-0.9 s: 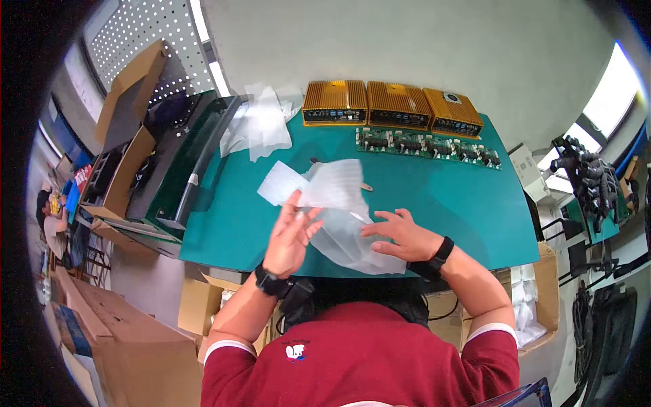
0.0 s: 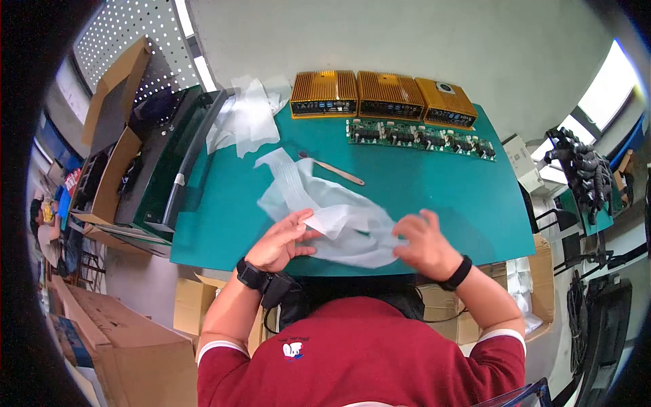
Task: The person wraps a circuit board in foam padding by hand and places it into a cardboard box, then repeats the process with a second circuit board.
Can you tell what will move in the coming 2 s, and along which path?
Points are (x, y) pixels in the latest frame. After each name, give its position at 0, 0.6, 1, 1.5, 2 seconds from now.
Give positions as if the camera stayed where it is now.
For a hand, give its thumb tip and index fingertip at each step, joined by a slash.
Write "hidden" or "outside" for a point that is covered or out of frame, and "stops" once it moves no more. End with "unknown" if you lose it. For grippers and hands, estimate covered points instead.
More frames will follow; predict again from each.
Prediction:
white foam padding sheet: (331, 217) (333, 215) (329, 216) (338, 209) (348, 216)
left hand: (303, 226)/(313, 213) (292, 225)/(295, 181) (254, 203)/(261, 197) (268, 203)/(269, 198) (273, 203)/(275, 184)
right hand: (405, 263)/(401, 260) (372, 207)/(356, 171) (366, 200)/(356, 177) (402, 183)/(397, 174) (424, 199)/(424, 169)

